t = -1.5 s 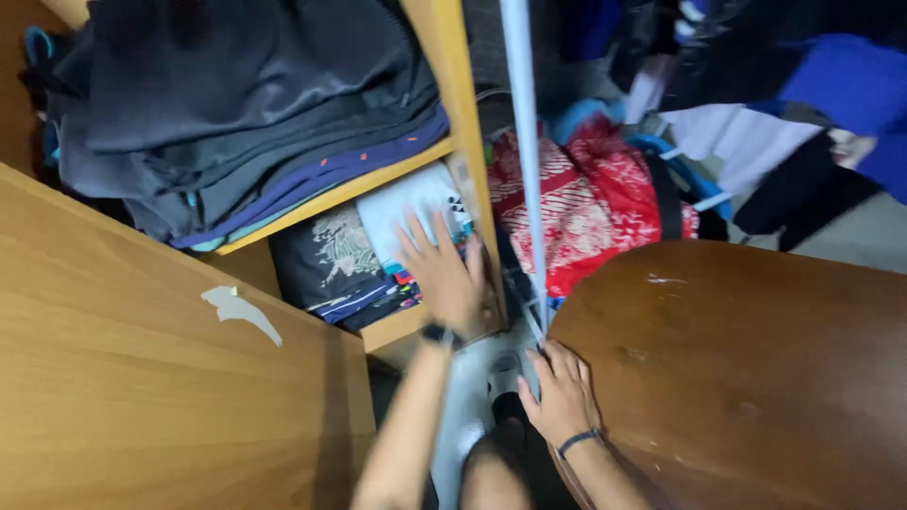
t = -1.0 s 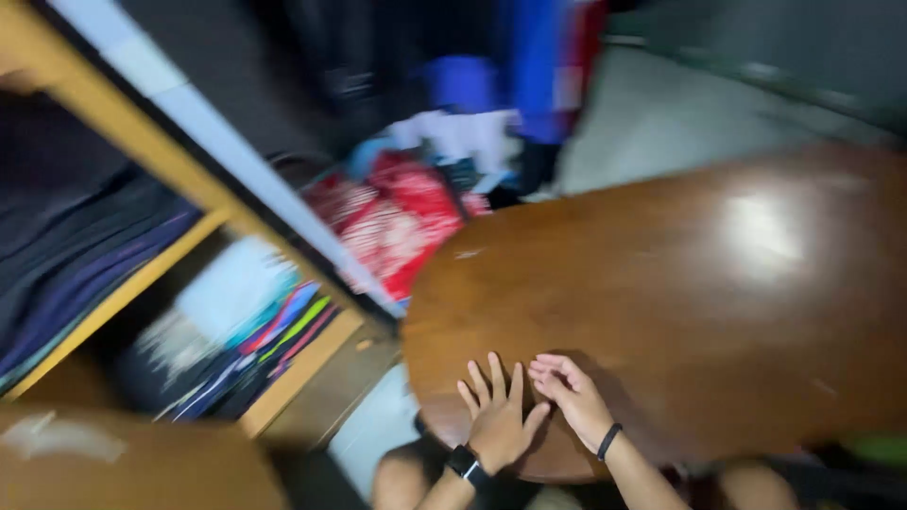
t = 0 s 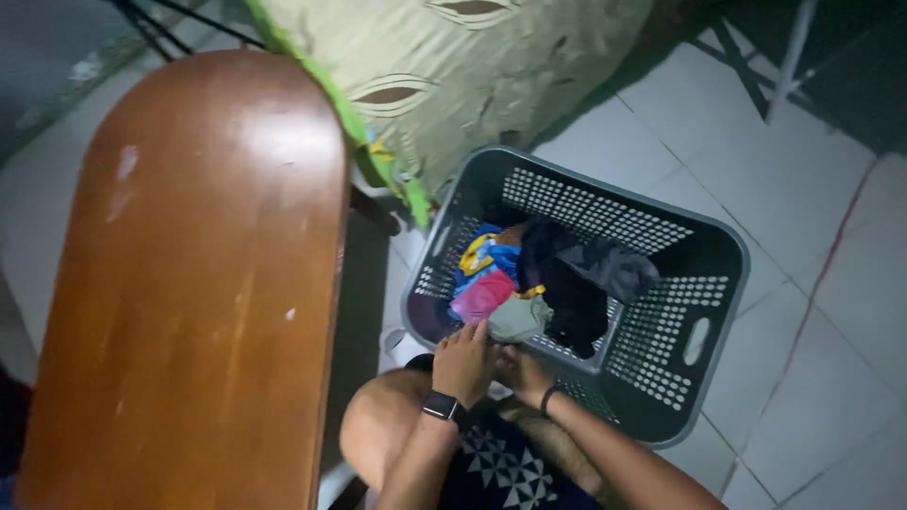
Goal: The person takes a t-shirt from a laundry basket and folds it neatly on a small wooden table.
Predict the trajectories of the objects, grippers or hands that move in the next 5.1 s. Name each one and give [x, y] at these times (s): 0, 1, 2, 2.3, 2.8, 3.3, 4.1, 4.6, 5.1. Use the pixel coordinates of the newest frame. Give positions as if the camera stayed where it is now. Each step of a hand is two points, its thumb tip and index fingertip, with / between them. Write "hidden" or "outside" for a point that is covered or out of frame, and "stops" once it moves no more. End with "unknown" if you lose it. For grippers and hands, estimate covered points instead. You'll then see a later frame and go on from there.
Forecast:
blue and pink t-shirt: [482, 295] [485, 312] [334, 415] outside outside outside outside outside outside
dark gray plastic laundry basket: [581, 295] [582, 296] outside stops
left hand: [500, 349]/[488, 321] [512, 372]/[491, 393] [267, 429]/[270, 403] outside outside outside outside outside outside
right hand: [505, 350]/[497, 344] [491, 349]/[490, 353] [393, 360]/[391, 342] outside [185, 402]/[159, 399] outside outside outside [303, 398]/[302, 387]

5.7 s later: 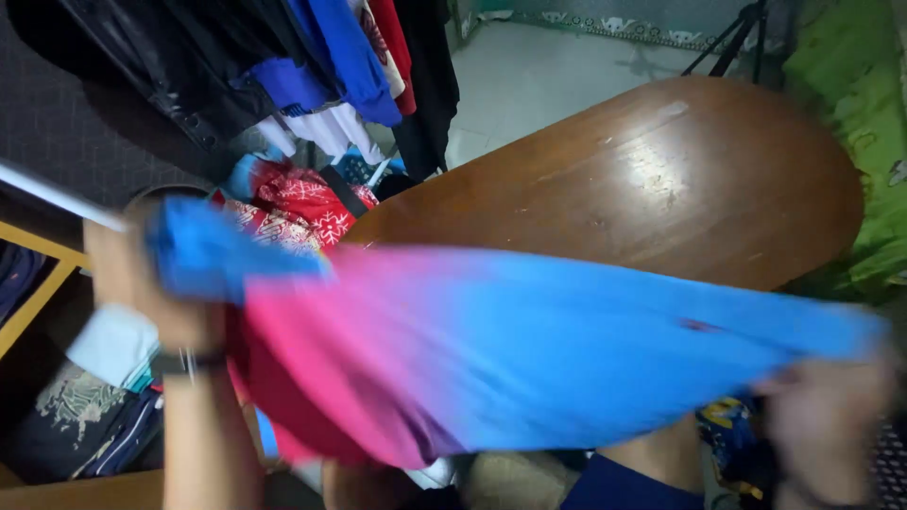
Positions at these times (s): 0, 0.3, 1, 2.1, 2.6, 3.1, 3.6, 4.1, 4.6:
blue and pink t-shirt: [461, 347] [383, 235] [477, 307] [547, 269] [554, 272] [553, 293] [479, 71] [517, 235] [527, 265]
left hand: [187, 224]/[154, 222] [474, 56]/[483, 70] [469, 411]/[448, 374] [426, 384]/[425, 371] [314, 356]/[322, 336] [237, 313]/[242, 311] [52, 177]/[73, 178] [367, 363]/[379, 346] [392, 423]/[393, 413]
right hand: [786, 365]/[785, 365] [554, 409]/[543, 416] [535, 334]/[548, 336] [705, 327]/[704, 324] [796, 310]/[780, 318] [865, 154]/[851, 134] [766, 28]/[767, 45] [704, 267]/[699, 267] [736, 309]/[728, 316]

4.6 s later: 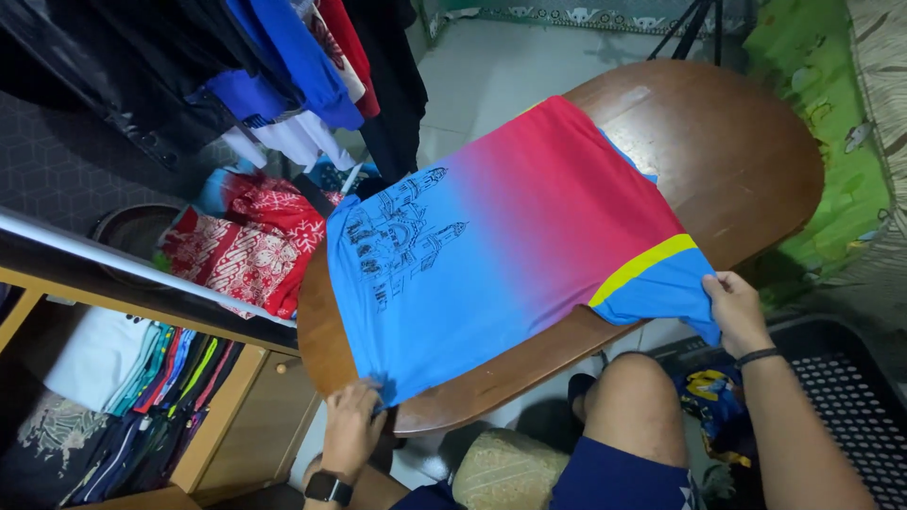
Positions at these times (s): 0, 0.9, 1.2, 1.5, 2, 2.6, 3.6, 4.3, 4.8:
blue and pink t-shirt: [503, 248] [505, 259] [507, 259] [509, 267] [504, 236] [504, 241] [502, 262] [502, 269] [504, 261]
left hand: [382, 413]/[382, 404] [436, 399]/[421, 358] [442, 446]/[432, 386] [387, 440]/[396, 406] [334, 346]/[332, 348] [347, 343]/[349, 336] [436, 370]/[416, 327] [561, 291]/[562, 276] [557, 279]/[546, 244]
right hand: [706, 275]/[700, 283] [705, 329]/[705, 328] [692, 284]/[706, 284] [699, 313]/[690, 320] [713, 195]/[693, 203] [642, 252]/[643, 232] [596, 268]/[578, 244] [579, 215]/[577, 198] [619, 243]/[634, 216]

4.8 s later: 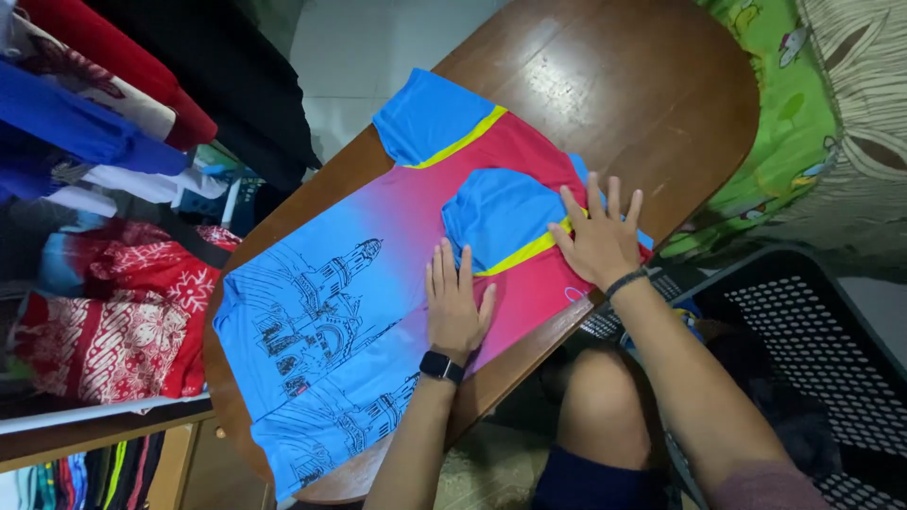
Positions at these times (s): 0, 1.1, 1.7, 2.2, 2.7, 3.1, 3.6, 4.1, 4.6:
blue and pink t-shirt: [425, 283] [421, 293] [413, 294] [406, 306] [409, 297] [409, 297] [416, 282] [414, 267] [418, 277]
left hand: [491, 284]/[470, 249] [338, 445]/[323, 423] [292, 479]/[286, 483] [326, 454]/[308, 448] [402, 408]/[378, 372] [375, 430]/[353, 389] [453, 236]/[433, 215] [448, 225]/[434, 206] [493, 283]/[497, 270]
right hand: [552, 227]/[563, 191] [506, 337]/[495, 298] [468, 403]/[447, 363] [442, 398]/[430, 357] [483, 330]/[468, 297] [581, 248]/[587, 211] [489, 186]/[480, 152] [482, 169]/[475, 155] [557, 224]/[542, 218]

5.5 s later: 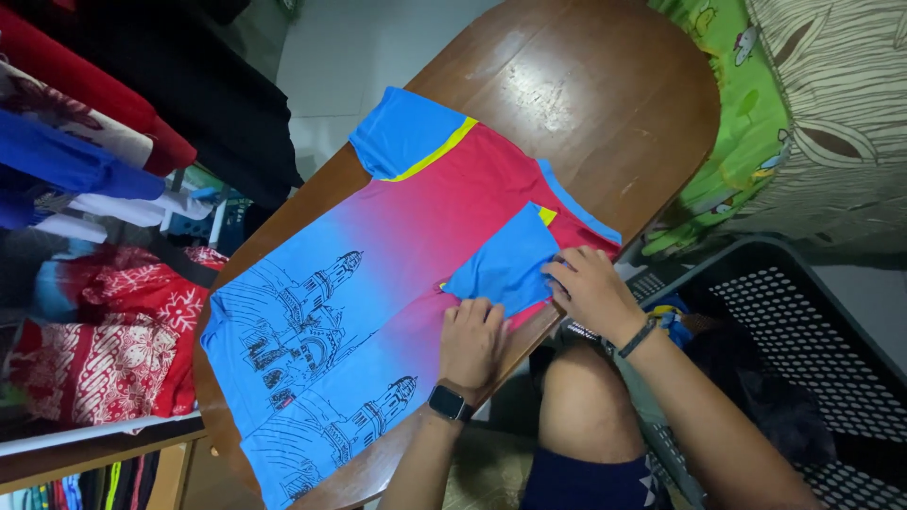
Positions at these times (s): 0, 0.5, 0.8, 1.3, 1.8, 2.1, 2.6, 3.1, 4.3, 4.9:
blue and pink t-shirt: [404, 290] [401, 291] [399, 292] [399, 293] [399, 293] [396, 293] [399, 303] [412, 305] [415, 339] [418, 339]
left hand: [510, 322]/[501, 314] [492, 304]/[487, 305] [456, 279]/[451, 266] [446, 278]/[440, 266] [397, 347]/[376, 330] [376, 382]/[341, 359] [381, 400]/[347, 378] [253, 346]/[229, 335] [264, 439]/[263, 416] [260, 438]/[256, 435]
right hand: [552, 285]/[547, 273] [549, 269]/[545, 263] [498, 260]/[496, 231] [499, 264]/[498, 225] [538, 244]/[542, 209] [542, 251]/[552, 214] [549, 256]/[557, 220] [487, 196]/[487, 175] [545, 227]/[535, 205] [540, 266]/[537, 261]

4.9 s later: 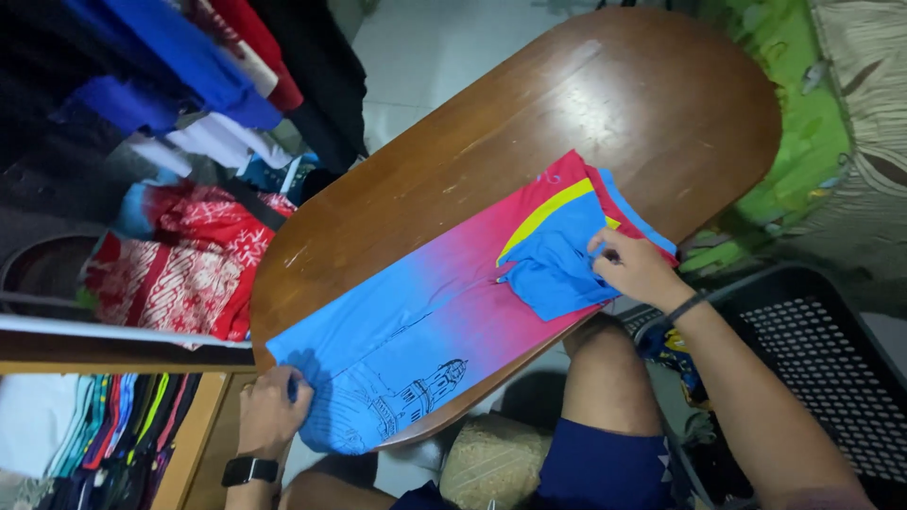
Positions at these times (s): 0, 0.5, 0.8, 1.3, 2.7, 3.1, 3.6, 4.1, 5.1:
left hand: [303, 383]/[299, 381] [288, 331]/[282, 320] [281, 337]/[278, 337] [406, 329]/[400, 321] [496, 322]/[492, 321] [573, 301]/[572, 282] [568, 288]/[569, 275] [546, 275]/[543, 276] [532, 293]/[541, 281]
right hand: [597, 258]/[594, 254] [574, 168]/[580, 157] [584, 177]/[587, 161] [478, 281]/[483, 271] [607, 289]/[615, 265] [607, 294]/[606, 285] [615, 282]/[613, 282] [631, 270]/[627, 266] [617, 290]/[612, 282]

